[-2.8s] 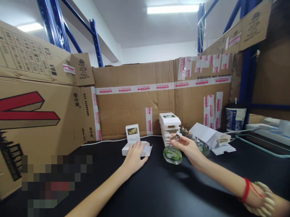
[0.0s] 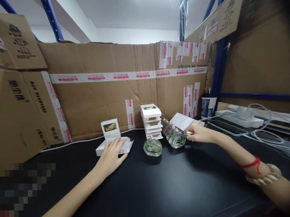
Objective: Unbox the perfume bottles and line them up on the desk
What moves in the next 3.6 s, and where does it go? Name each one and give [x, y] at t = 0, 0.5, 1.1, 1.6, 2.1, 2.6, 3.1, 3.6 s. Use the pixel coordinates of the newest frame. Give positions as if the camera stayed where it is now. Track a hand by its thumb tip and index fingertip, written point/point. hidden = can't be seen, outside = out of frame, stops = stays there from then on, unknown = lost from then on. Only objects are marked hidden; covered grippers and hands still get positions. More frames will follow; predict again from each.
small clear perfume cap: [188, 133] [189, 141] [193, 139] [195, 143] [193, 136] [192, 136] [190, 137] [189, 141]
right hand: [188, 137]/[193, 137] [192, 146]/[192, 147] [195, 142]/[192, 146] [186, 134]/[185, 134] [187, 141]/[191, 139] [188, 143]/[189, 140] [187, 137]/[184, 134] [186, 130]/[190, 133]

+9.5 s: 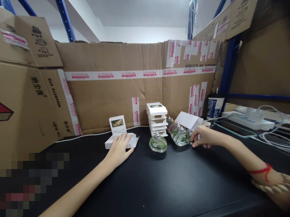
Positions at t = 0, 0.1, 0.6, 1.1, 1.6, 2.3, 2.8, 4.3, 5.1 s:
round green glass perfume bottle: [158, 143] [158, 143] [158, 143] [158, 143] [158, 144] [169, 148] [170, 146] [181, 143] [182, 142]
right hand: [192, 146]/[191, 144] [191, 145]/[192, 144] [190, 147]/[191, 146] [185, 156]/[189, 155] [174, 164]/[162, 150] [176, 150]/[184, 152] [177, 145]/[168, 135] [180, 146]/[173, 129] [178, 147]/[176, 128]

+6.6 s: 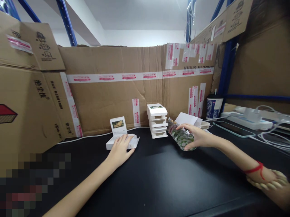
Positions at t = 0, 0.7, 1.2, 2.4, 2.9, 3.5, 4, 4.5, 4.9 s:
white perfume box with green flower picture: [121, 143] [122, 143] [131, 146] [138, 149] [139, 150] [140, 152] [142, 152] [142, 152] [141, 154]
left hand: [132, 146]/[134, 138] [132, 146]/[134, 138] [140, 154]/[143, 141] [145, 162]/[146, 147] [139, 150]/[140, 141] [145, 166]/[145, 144] [143, 156]/[145, 144] [142, 156]/[144, 143] [141, 152]/[143, 143]
right hand: [184, 150]/[177, 131] [184, 147]/[176, 123] [180, 135]/[178, 124] [152, 153]/[146, 153] [152, 158]/[148, 154] [151, 152]/[149, 153] [153, 163]/[151, 150] [153, 161]/[150, 148] [151, 156]/[149, 148]

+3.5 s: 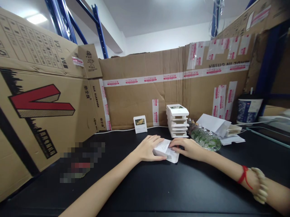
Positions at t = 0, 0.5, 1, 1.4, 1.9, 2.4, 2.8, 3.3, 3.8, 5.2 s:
white perfume box with green flower picture: [161, 148] [163, 147] [163, 148] [162, 149] [162, 150] [161, 148] [154, 144] [151, 142] [151, 144] [155, 147]
white cardboard box insert: [171, 153] [173, 152] [172, 152] [170, 152] [169, 153] [169, 151] [166, 145] [167, 144] [166, 146] [170, 151]
left hand: [166, 160]/[166, 141] [164, 151]/[165, 141] [163, 151]/[165, 140] [163, 148]/[163, 140] [162, 147]/[163, 142] [160, 144]/[162, 140] [153, 138]/[154, 137] [150, 136]/[151, 136] [148, 136]/[149, 139] [154, 139]/[157, 140]
right hand: [172, 149]/[169, 149] [174, 158]/[171, 147] [174, 157]/[170, 145] [172, 152]/[169, 145] [174, 152]/[168, 153] [174, 151]/[172, 152] [179, 145]/[175, 147] [181, 145]/[178, 146] [179, 148]/[172, 141] [171, 162]/[164, 151]

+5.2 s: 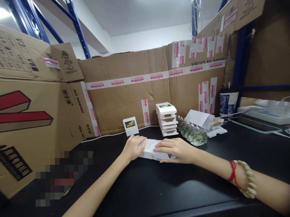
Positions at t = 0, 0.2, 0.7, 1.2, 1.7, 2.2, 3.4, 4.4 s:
white perfume box with green flower picture: [146, 149] [145, 148] [140, 143] [143, 143] [145, 143] [145, 143] [162, 146] [169, 144]
white cardboard box insert: [160, 151] [160, 150] [159, 143] [174, 118] [197, 110] [191, 117] stops
left hand: [145, 141]/[148, 141] [142, 140]/[145, 140] [136, 138]/[136, 136] [140, 139]/[141, 137] [140, 139]/[141, 136] [141, 138]/[141, 137] [152, 141]/[155, 137] [151, 138]/[153, 146]
right hand: [162, 163]/[155, 152] [161, 160]/[155, 149] [163, 150]/[157, 139] [185, 122]/[179, 117] [203, 107]/[201, 102] [197, 111]/[192, 107] [169, 151]/[162, 137] [172, 130]/[161, 139]

